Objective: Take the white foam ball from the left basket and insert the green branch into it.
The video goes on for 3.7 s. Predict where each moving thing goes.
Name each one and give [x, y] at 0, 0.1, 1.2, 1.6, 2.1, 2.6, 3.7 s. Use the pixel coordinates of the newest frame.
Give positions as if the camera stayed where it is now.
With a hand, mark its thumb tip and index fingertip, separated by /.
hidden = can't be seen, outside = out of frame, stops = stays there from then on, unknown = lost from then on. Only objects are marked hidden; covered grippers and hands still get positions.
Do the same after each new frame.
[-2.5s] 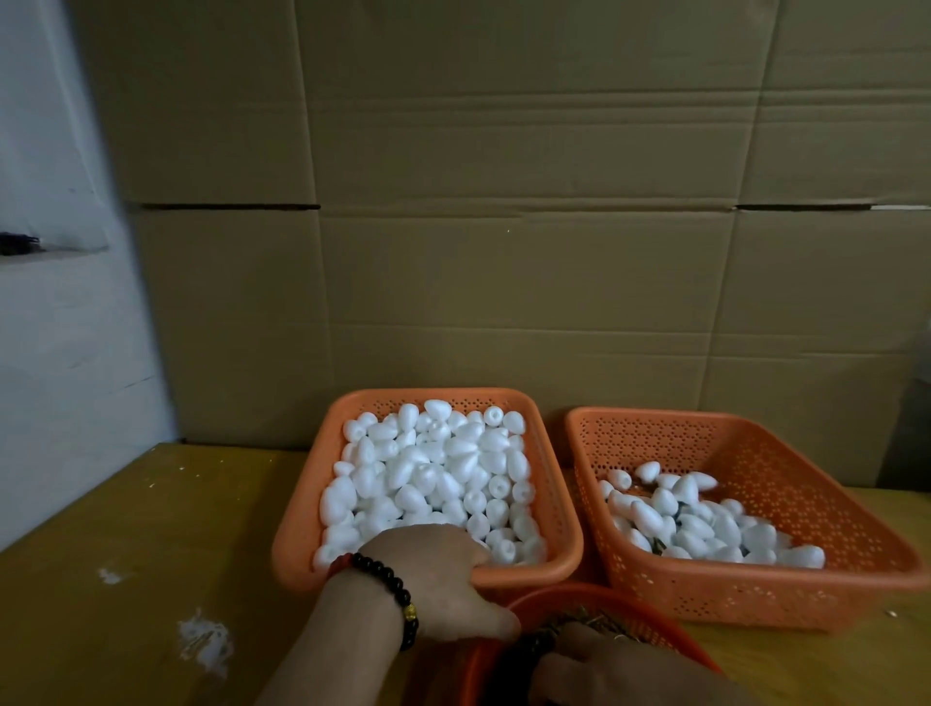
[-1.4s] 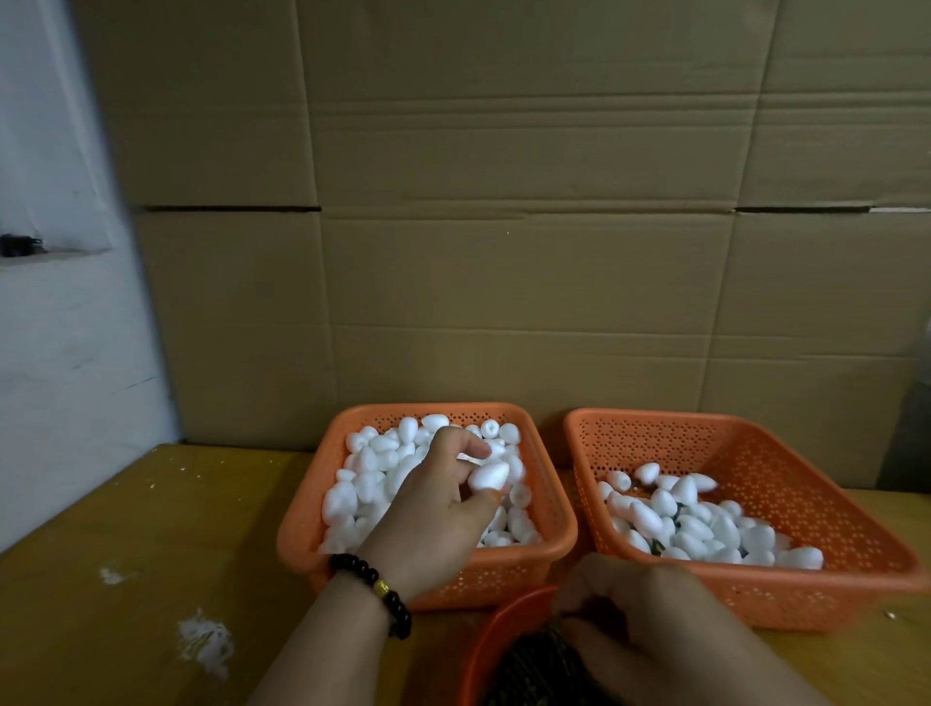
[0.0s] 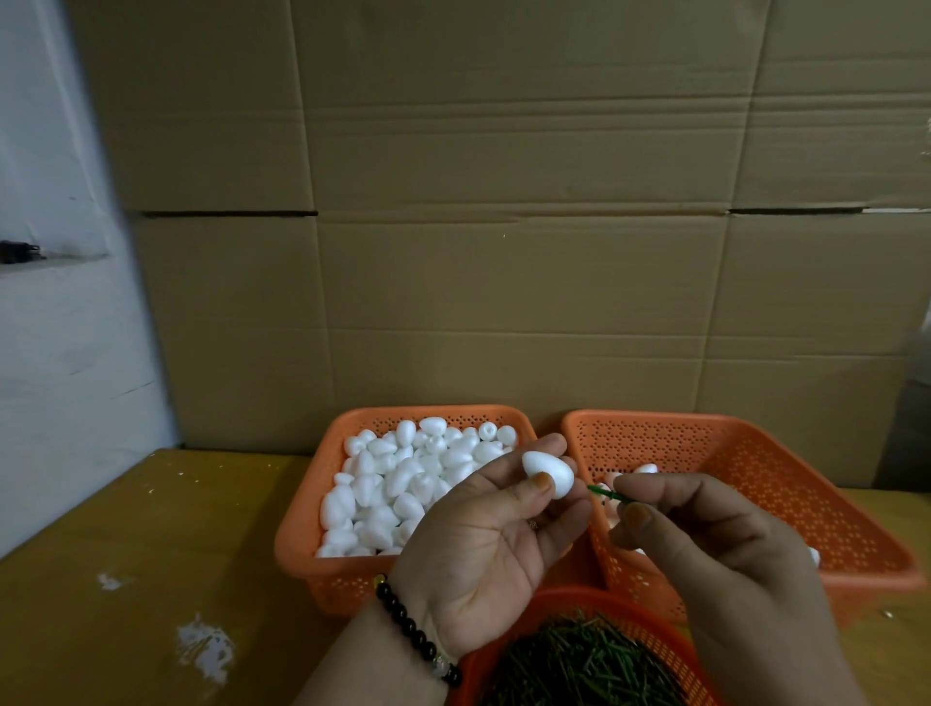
white foam ball: [548, 473] [553, 470] [574, 484] [578, 488] [581, 488] [580, 488] [612, 504]
short green stem: [611, 493] [611, 490] [605, 503] [607, 504] [608, 503] [607, 503] [640, 515]
left hand: [563, 490]/[581, 449] [562, 487]/[580, 446] [581, 507]/[603, 493] [589, 513]/[605, 494] [593, 512]/[611, 500] [587, 507]/[614, 499] [601, 505]/[633, 500]
right hand: [621, 519]/[616, 487] [627, 518]/[617, 479] [612, 528]/[611, 517] [618, 524]/[614, 521] [617, 523]/[613, 520] [617, 523]/[612, 520] [599, 527]/[608, 493]

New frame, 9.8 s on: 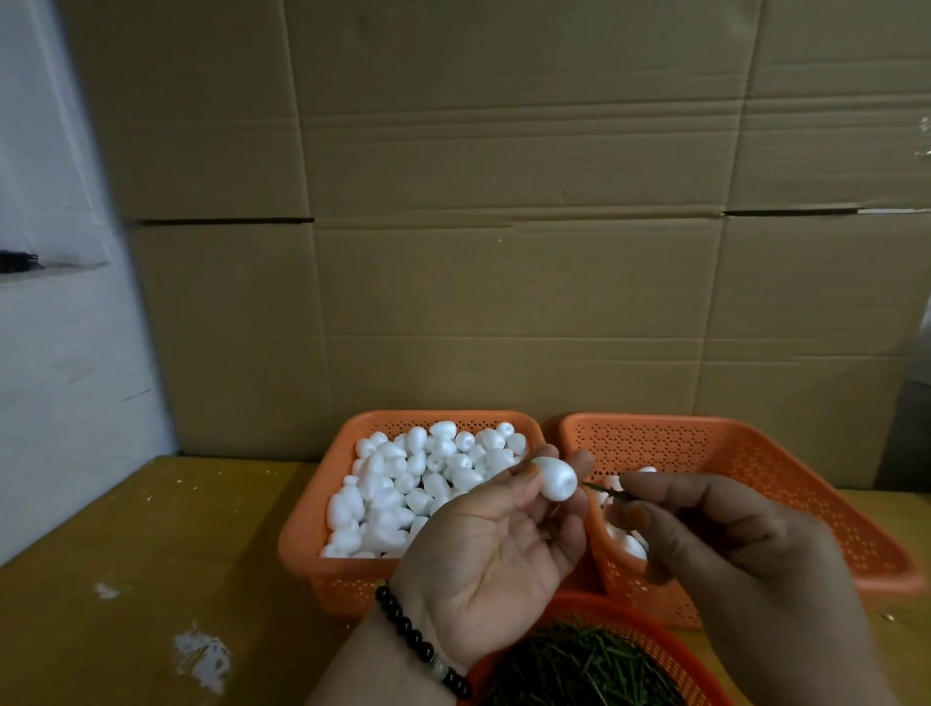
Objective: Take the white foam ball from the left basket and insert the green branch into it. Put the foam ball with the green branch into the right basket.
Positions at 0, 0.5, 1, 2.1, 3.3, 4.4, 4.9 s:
white foam ball: [554, 477] [574, 484] [582, 489] [585, 495] [608, 492] hidden [811, 566]
short green stem: [608, 491] [608, 500] [612, 505] [614, 510] hidden hidden hidden
left hand: [562, 480]/[573, 451] [579, 494]/[594, 463] [593, 508]/[606, 474] [597, 516]/[609, 475] [595, 490]/[611, 477] [430, 485]/[442, 471] unknown
right hand: [631, 528]/[616, 476] [607, 510]/[621, 515] [617, 530]/[620, 521] [611, 533]/[619, 544] [621, 532]/[622, 491] [715, 518]/[702, 442] unknown

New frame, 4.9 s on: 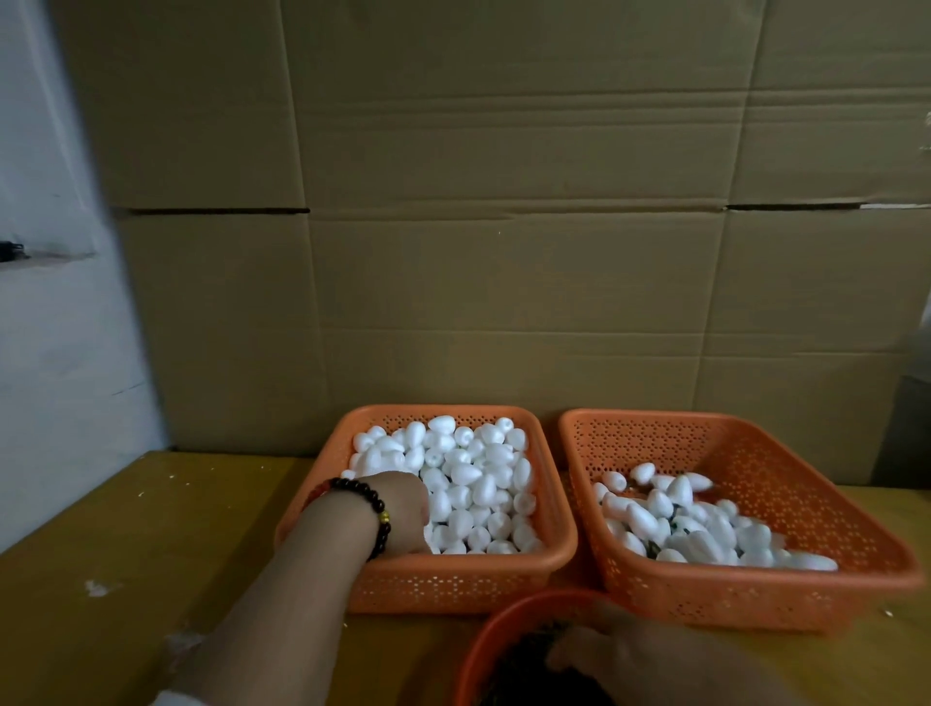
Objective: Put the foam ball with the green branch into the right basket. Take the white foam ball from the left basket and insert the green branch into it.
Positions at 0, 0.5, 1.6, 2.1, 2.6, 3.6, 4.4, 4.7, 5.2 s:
white foam ball: hidden hidden hidden [527, 447] [543, 465] [562, 472] [569, 470] [576, 478] [584, 483]
short green stem: hidden hidden hidden hidden [610, 520] [623, 500] [615, 493] [610, 497] [615, 501]

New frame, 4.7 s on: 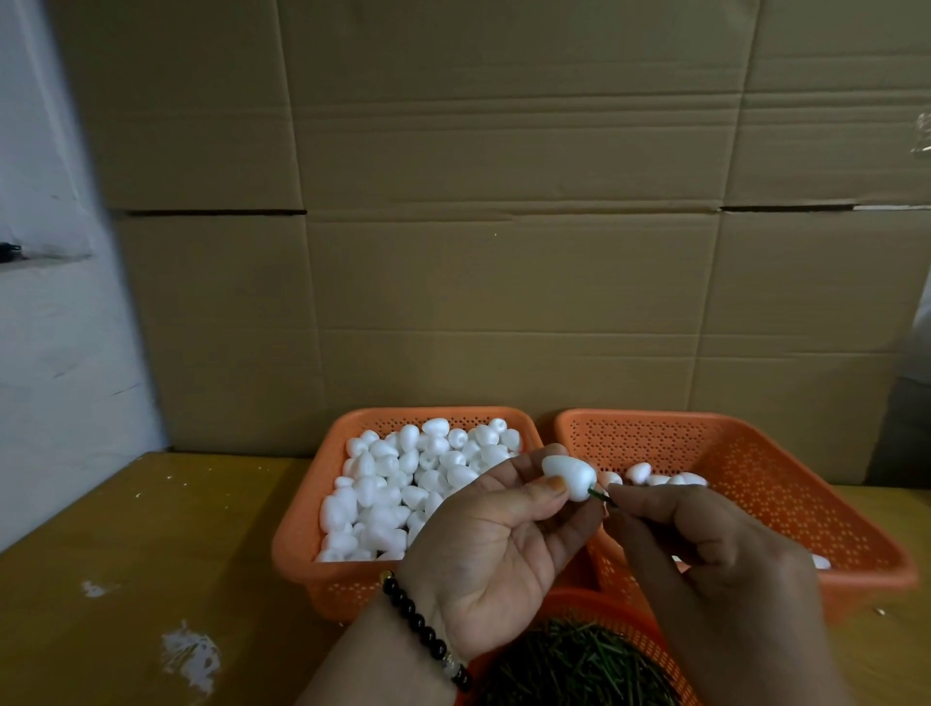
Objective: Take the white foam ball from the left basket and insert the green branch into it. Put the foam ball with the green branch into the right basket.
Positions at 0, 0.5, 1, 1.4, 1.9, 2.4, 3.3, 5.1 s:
white foam ball: [569, 477] [577, 482] [583, 485] [586, 486] [569, 477] [603, 506] [600, 502] hidden
short green stem: [602, 496] [607, 500] [612, 501] [615, 500] [596, 488] [626, 516] hidden hidden
left hand: [578, 495]/[583, 451] [587, 503]/[590, 455] [598, 504]/[598, 462] [600, 507]/[600, 463] [573, 487]/[583, 453] [606, 498]/[610, 495] [569, 460]/[571, 486] unknown
right hand: [599, 510]/[604, 495] [604, 515]/[612, 503] [617, 518]/[611, 505] [617, 518]/[611, 505] [591, 542]/[614, 451] [586, 533]/[597, 498] [592, 527]/[597, 497] unknown

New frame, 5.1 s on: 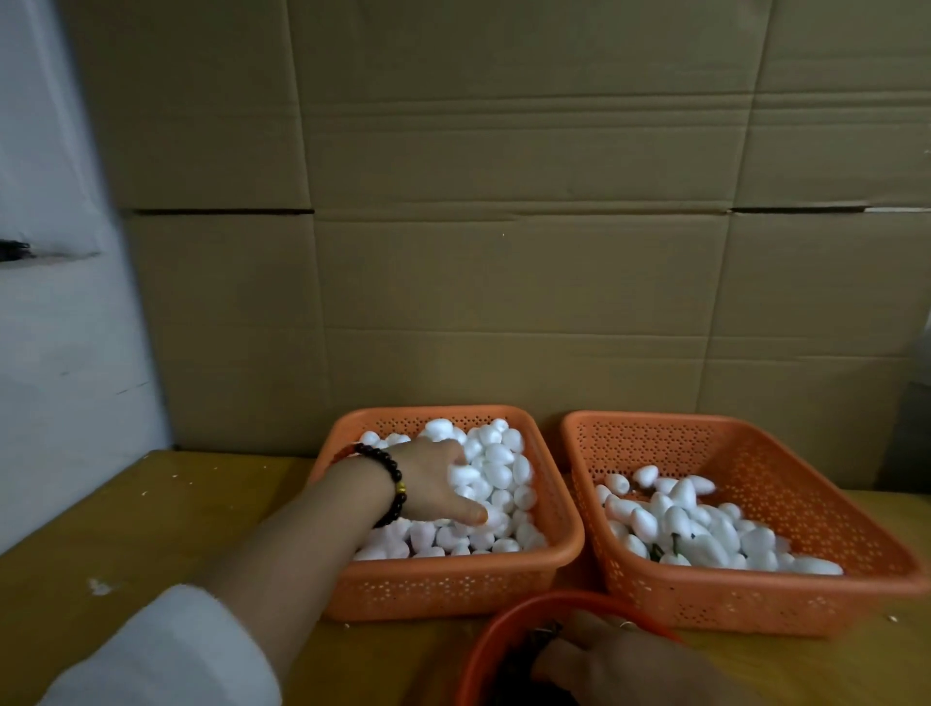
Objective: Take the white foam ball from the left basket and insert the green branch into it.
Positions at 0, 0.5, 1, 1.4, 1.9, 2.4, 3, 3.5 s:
white foam ball: hidden hidden hidden hidden [503, 469] [535, 475] [546, 473] [555, 476]
short green stem: hidden hidden hidden hidden [577, 550] [613, 532] [599, 532] [608, 502]

